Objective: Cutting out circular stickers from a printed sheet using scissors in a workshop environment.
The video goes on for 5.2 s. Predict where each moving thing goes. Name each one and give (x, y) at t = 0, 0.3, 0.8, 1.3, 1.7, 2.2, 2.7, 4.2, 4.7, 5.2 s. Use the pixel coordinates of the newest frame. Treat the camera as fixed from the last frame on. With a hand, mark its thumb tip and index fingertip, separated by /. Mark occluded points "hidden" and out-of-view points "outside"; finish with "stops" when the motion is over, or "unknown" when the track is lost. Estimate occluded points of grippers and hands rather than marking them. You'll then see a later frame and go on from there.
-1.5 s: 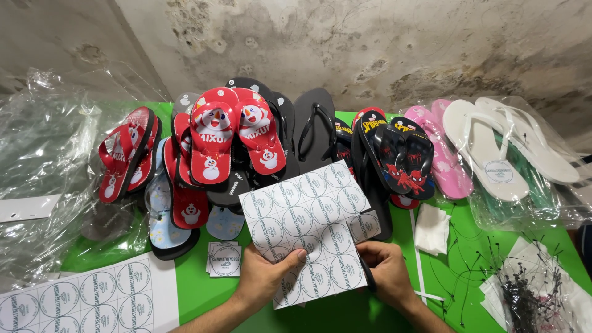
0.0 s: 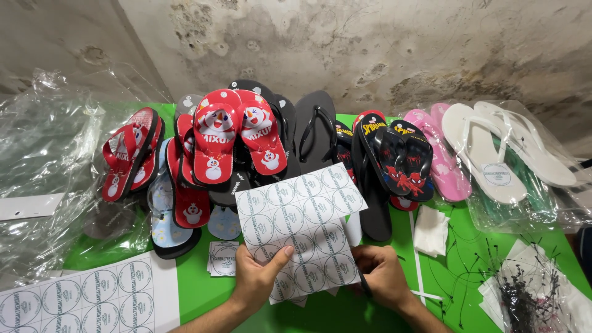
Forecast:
printed sticker sheet, partly cut: (300, 231) (309, 244) (311, 262) (286, 272) (284, 231) (275, 239) (282, 229) (288, 223) (296, 210) (278, 203)
black-handled scissors: (362, 277) (384, 242) (400, 235) (377, 259) (365, 268) (370, 253) (367, 252) (337, 296) (338, 291) (335, 297)
left hand: (291, 248)/(290, 251) (289, 257)/(287, 256) (263, 241)/(294, 250) (280, 267)/(298, 282) (296, 278)/(314, 285) (294, 270)/(311, 247) (280, 256)/(305, 264) (301, 255)/(308, 271) (314, 263)/(306, 277) (307, 252)/(293, 267)
right hand: (340, 280)/(339, 264) (369, 240)/(368, 244) (377, 233)/(385, 229) (351, 263)/(363, 254) (336, 276)/(350, 268) (347, 255)/(356, 248) (345, 253)/(355, 244) (317, 313)/(325, 297) (319, 308)/(327, 294) (315, 311)/(324, 308)

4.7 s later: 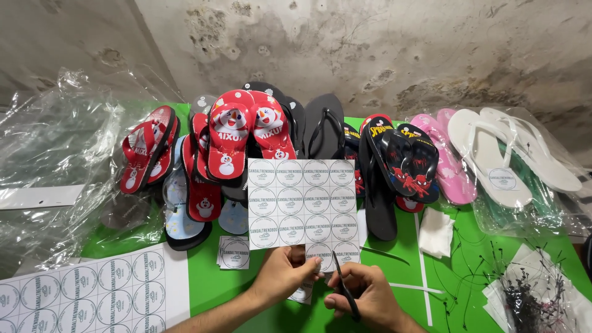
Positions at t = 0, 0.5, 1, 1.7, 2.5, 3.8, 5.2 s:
printed sticker sheet, partly cut: (303, 207) (287, 200) (277, 197) (285, 207) (286, 209) (281, 208) (278, 209)
left hand: (320, 259)/(312, 272) (314, 247)/(300, 261) (311, 246)/(298, 263) (318, 259)/(324, 262) (318, 258)/(321, 268) (317, 256)/(317, 270) (316, 255)/(310, 274)
right hand: (324, 302)/(332, 288) (321, 304)/(330, 302) (320, 302)/(331, 301) (322, 297)/(330, 294) stops

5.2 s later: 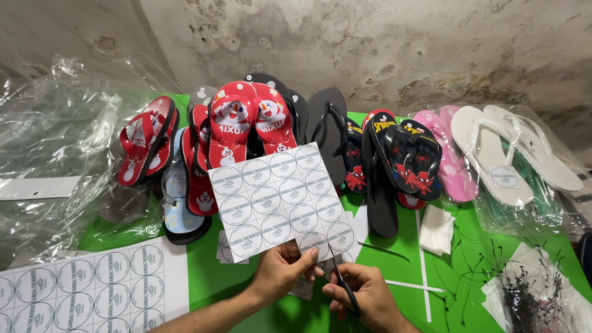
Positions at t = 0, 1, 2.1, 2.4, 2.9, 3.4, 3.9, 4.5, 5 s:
printed sticker sheet, partly cut: (279, 204) (287, 209) (285, 209) (285, 208) (284, 209) (284, 210) (291, 213) stops
left hand: (318, 251)/(311, 270) (321, 260)/(322, 271) (321, 258)/(319, 274) (321, 258)/(318, 272) (321, 258)/(317, 273) (321, 259)/(320, 273) (325, 266)/(324, 276) stops
right hand: (322, 289)/(332, 289) (326, 296)/(332, 289) (325, 290)/(332, 290) (325, 290)/(332, 289) (324, 289)/(329, 288) (325, 291)/(329, 285) (326, 293)/(325, 283) (325, 292)/(325, 275) (325, 292)/(327, 276)

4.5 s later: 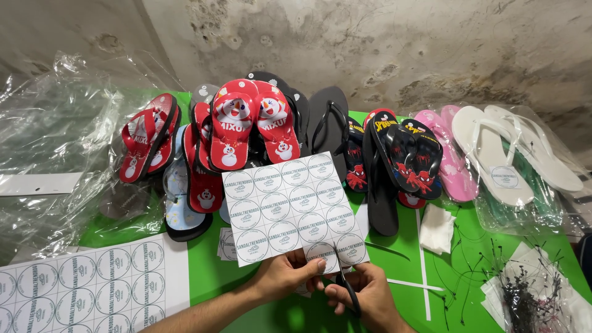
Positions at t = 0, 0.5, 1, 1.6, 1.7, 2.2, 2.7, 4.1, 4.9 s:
left hand: (326, 263)/(322, 277) (325, 263)/(326, 276) (314, 247)/(316, 262) (315, 248)/(320, 236) stops

